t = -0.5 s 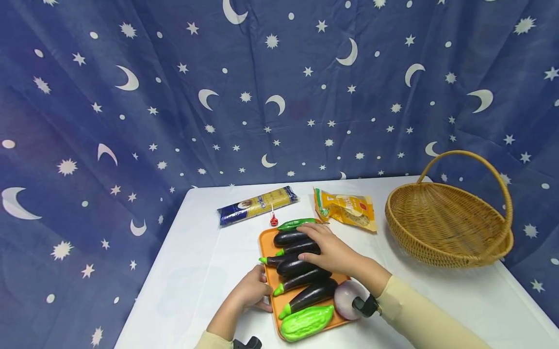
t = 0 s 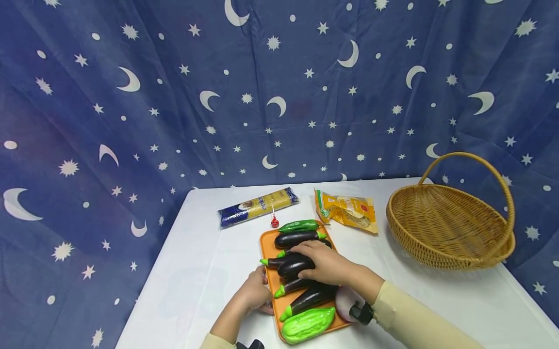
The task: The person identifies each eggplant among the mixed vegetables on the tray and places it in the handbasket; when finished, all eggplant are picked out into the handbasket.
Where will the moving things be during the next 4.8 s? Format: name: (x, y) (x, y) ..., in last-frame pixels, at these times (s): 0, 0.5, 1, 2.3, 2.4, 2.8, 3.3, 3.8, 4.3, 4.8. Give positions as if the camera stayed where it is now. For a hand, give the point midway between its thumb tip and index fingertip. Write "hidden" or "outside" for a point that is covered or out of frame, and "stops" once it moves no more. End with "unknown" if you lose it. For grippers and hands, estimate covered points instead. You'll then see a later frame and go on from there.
dark purple eggplant: (300, 266) (299, 267) (299, 260) (346, 196) (350, 195) (368, 187) (394, 182) (412, 185) (424, 197) (429, 211)
right hand: (294, 263) (296, 267) (295, 259) (343, 191) (346, 189) (365, 179) (393, 172) (409, 174) (418, 184) (418, 198)

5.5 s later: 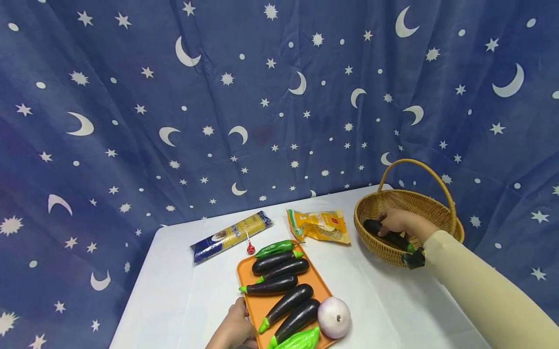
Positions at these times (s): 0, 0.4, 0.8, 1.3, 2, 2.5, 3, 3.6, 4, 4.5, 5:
right hand: (378, 226) (379, 229) (379, 229) (379, 221) (353, 195) (319, 208) (294, 235) (279, 275) (276, 301) (281, 319) (284, 323)

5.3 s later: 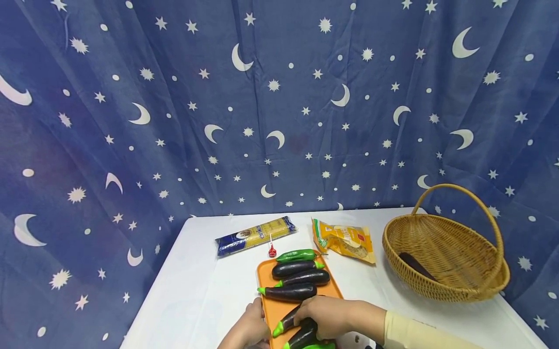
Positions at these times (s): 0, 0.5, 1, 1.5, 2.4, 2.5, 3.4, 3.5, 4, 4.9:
dark purple eggplant: (307, 334) (306, 335) (306, 339) (306, 340) (298, 309) (298, 304) (302, 263) (306, 258) (314, 242) (340, 215)
right hand: (306, 331) (308, 331) (307, 335) (306, 338) (296, 309) (296, 305) (303, 260) (306, 254) (315, 237) (343, 211)

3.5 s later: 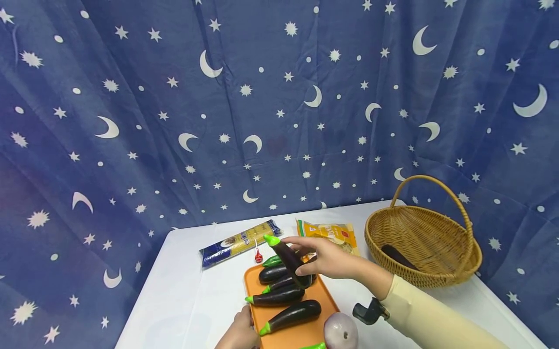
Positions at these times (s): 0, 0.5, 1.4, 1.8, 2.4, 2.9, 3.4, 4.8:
dark purple eggplant: (290, 260) (298, 243) (321, 213) (336, 206) (359, 200) (374, 204) (386, 215) (395, 244)
right hand: (288, 256) (297, 239) (323, 210) (336, 202) (359, 196) (371, 199) (382, 209) (396, 244)

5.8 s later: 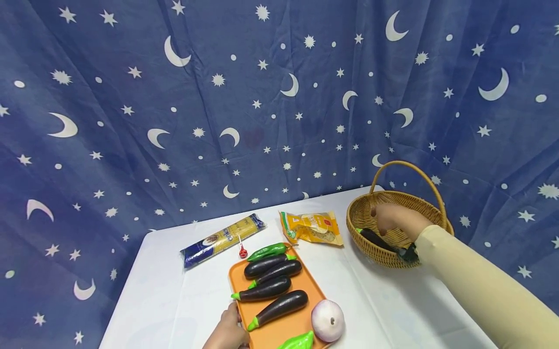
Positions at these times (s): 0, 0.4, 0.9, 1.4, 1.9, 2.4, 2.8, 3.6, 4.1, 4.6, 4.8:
right hand: (375, 224) (357, 209) (330, 214) (311, 221) (291, 239) (272, 266) (267, 283) (269, 304) (274, 310) stops

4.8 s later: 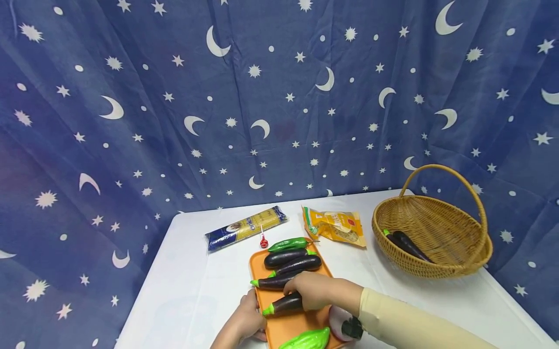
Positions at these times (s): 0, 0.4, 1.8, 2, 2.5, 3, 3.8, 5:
dark purple eggplant: (293, 302) (289, 287) (317, 230) (325, 228) (350, 218) (370, 211) (392, 214) (409, 234)
right hand: (294, 301) (292, 290) (316, 229) (324, 226) (347, 216) (367, 209) (386, 212) (406, 231)

